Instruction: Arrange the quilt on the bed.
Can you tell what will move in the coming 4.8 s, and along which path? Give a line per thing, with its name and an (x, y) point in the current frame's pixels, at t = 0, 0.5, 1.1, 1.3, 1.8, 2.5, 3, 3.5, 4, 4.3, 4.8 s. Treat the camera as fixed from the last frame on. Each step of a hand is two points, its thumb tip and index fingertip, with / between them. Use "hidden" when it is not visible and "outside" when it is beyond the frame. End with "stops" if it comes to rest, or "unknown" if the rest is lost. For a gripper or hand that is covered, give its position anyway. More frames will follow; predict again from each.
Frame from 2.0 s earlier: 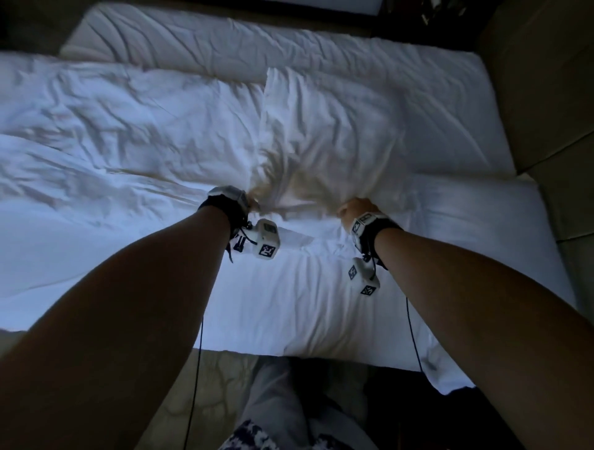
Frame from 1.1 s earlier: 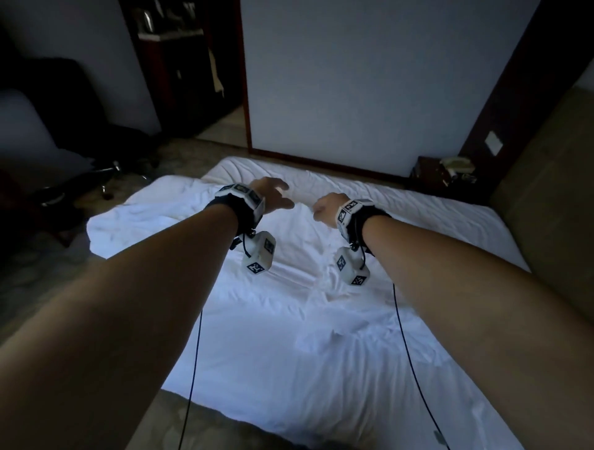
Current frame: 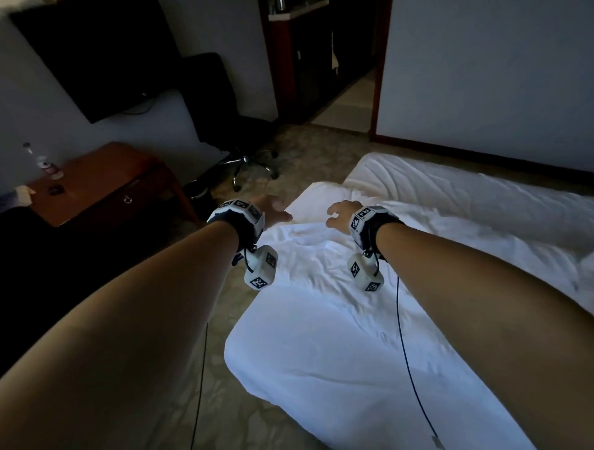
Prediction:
white quilt: (418, 269) (418, 269) (324, 225) (320, 234) (323, 227) (412, 221) (416, 228) (469, 238) (554, 284) (558, 282) (542, 267)
left hand: (288, 216)/(278, 204) (267, 208)/(262, 208) (270, 237)/(258, 241) (273, 246)/(266, 254) (274, 241)/(273, 237) (338, 215)/(345, 209) (338, 199)/(321, 204) (407, 205)/(401, 189) (522, 289)/(531, 281) (504, 275)/(507, 275) (446, 237)/(438, 217)
right hand: (327, 221)/(329, 210) (291, 215)/(299, 210) (266, 243)/(290, 228) (269, 253)/(292, 237) (270, 244)/(293, 233) (334, 192)/(365, 196) (371, 226)/(364, 217) (428, 231)/(423, 222) (540, 322)/(543, 319) (522, 298)/(522, 294) (460, 244)/(493, 236)

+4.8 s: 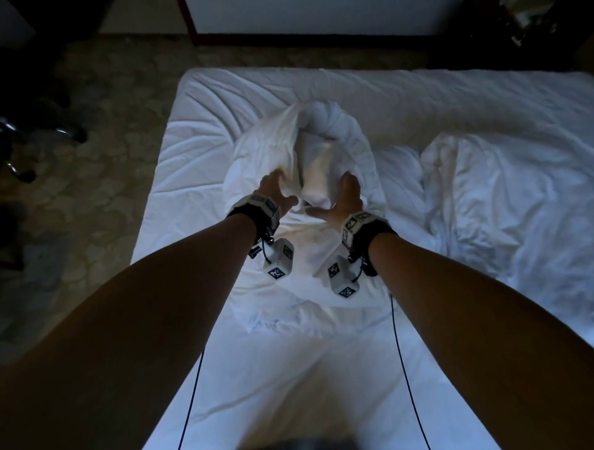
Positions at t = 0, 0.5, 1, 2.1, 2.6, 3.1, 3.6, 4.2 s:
white quilt: (394, 204) (408, 227) (400, 210) (410, 222) (414, 225) (416, 219) (403, 215) (418, 219)
left hand: (293, 198)/(277, 171) (347, 131)/(343, 134) (360, 199)/(356, 192) (363, 282)/(345, 251) (379, 290)/(360, 266) (394, 230)/(371, 206) (361, 194)/(357, 186) (395, 181)/(388, 166)
right hand: (308, 209)/(341, 178) (389, 129)/(405, 134) (354, 216)/(367, 216) (395, 319)/(406, 321) (418, 318)/(425, 295) (414, 239)/(426, 230) (373, 190)/(396, 189) (412, 168)/(431, 152)

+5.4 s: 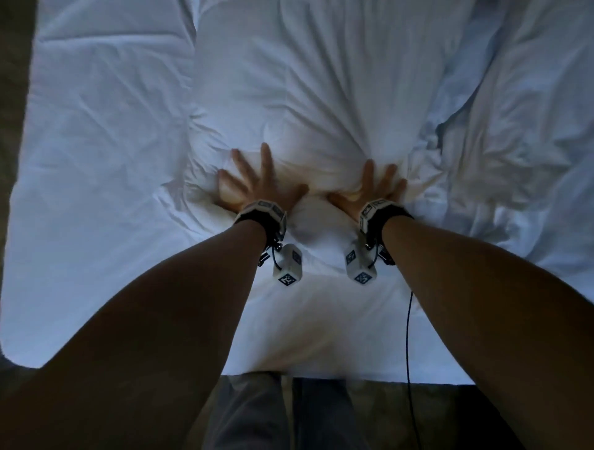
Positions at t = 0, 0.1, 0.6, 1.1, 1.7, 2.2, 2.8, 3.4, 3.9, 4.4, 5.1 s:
white quilt: (408, 121) (401, 131) (422, 119) (436, 121) (436, 121) (445, 132) (450, 125) (536, 116) (451, 63) (300, 47) (335, 75)
left hand: (312, 187)/(267, 146) (309, 189)/(269, 149) (315, 186)/(273, 156) (472, 153)/(472, 154) outside/(564, 133) (585, 170)/(520, 146) outside/(553, 159) outside outside (119, 114)/(69, 103) (244, 102)/(233, 100)
right hand: (323, 192)/(369, 161) (319, 196)/(364, 165) (335, 201)/(363, 174) (540, 184)/(522, 175) outside outside outside outside outside (239, 159)/(240, 82) (303, 163)/(326, 77)

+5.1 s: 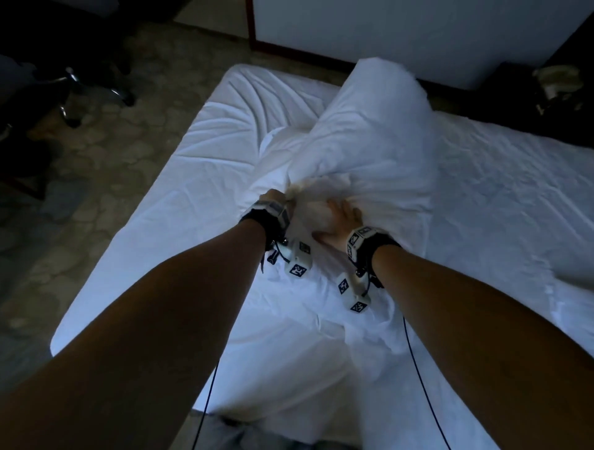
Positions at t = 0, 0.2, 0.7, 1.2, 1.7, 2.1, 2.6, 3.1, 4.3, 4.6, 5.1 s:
white quilt: (339, 199) (333, 183) (307, 177) (323, 192) (323, 208) (332, 215) (332, 215) (332, 215) (324, 223) (304, 198) (274, 176)
left hand: (290, 201)/(284, 200) (263, 175)/(261, 181) (169, 213)/(172, 197) (195, 205)/(195, 202) (185, 178)/(185, 184) (97, 126)/(95, 132) outside (135, 17)/(159, 14) (314, 124)/(318, 130) (299, 73)/(302, 79) (204, 72)/(213, 73)
right hand: (312, 234)/(329, 198) (282, 209)/(315, 173) (198, 237)/(231, 205) (203, 233)/(245, 208) (187, 228)/(219, 220) (105, 219)/(134, 223) (9, 185)/(52, 194) (132, 106)/(163, 113) (286, 171)/(292, 180) (272, 140)/(283, 151) (188, 139)/(200, 151)

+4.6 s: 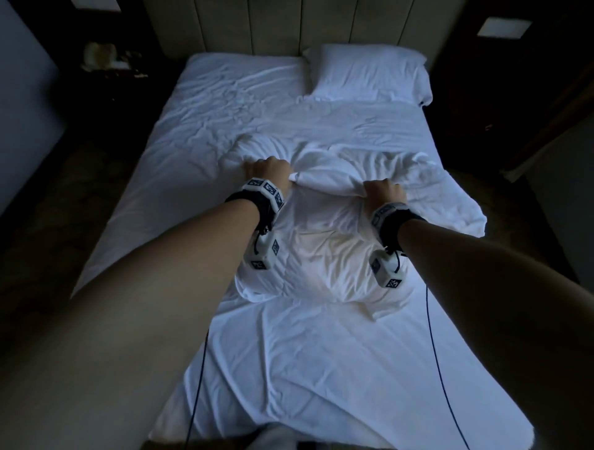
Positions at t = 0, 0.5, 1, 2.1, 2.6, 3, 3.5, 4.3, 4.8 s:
white quilt: (339, 213) (339, 238) (338, 242) (328, 228) (330, 231) (335, 229) (336, 233) (336, 232) (331, 228)
left hand: (288, 175)/(281, 180) (301, 285)/(289, 282) (301, 279)/(294, 275) (310, 240)/(284, 221) (312, 241)/(288, 222) (321, 199)/(305, 183) (316, 184)/(294, 175) (319, 196)/(303, 188) (318, 235)/(291, 222)
right hand: (369, 194)/(367, 190) (383, 285)/(379, 279) (355, 299)/(358, 275) (353, 248)/(376, 232) (350, 249)/(372, 234) (372, 208)/(383, 194) (360, 189)/(377, 183) (359, 201)/(373, 197) (367, 245)/(397, 236)

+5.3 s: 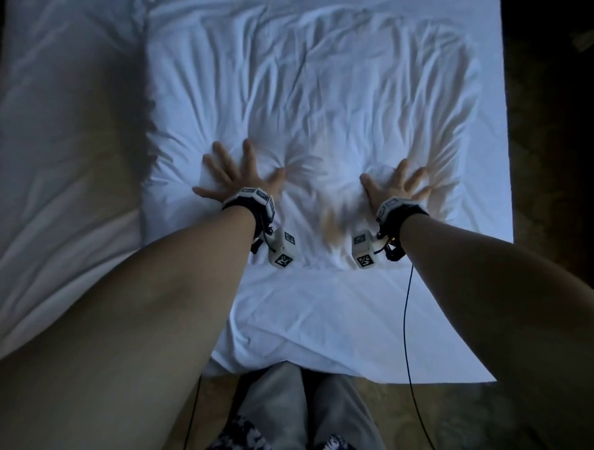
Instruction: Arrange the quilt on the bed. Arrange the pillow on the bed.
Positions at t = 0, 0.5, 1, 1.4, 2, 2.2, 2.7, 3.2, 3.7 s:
white quilt: (306, 139) (294, 136) (294, 136) (294, 136) (294, 136) (294, 136) (294, 136) (294, 136) (308, 138)
left hand: (287, 168)/(247, 142) (390, 241)/(364, 212) outside outside outside outside outside outside (382, 40)/(345, 66)
right hand: (362, 176)/(404, 160) (479, 226)/(468, 213) outside outside outside outside outside outside (379, 20)/(363, 16)

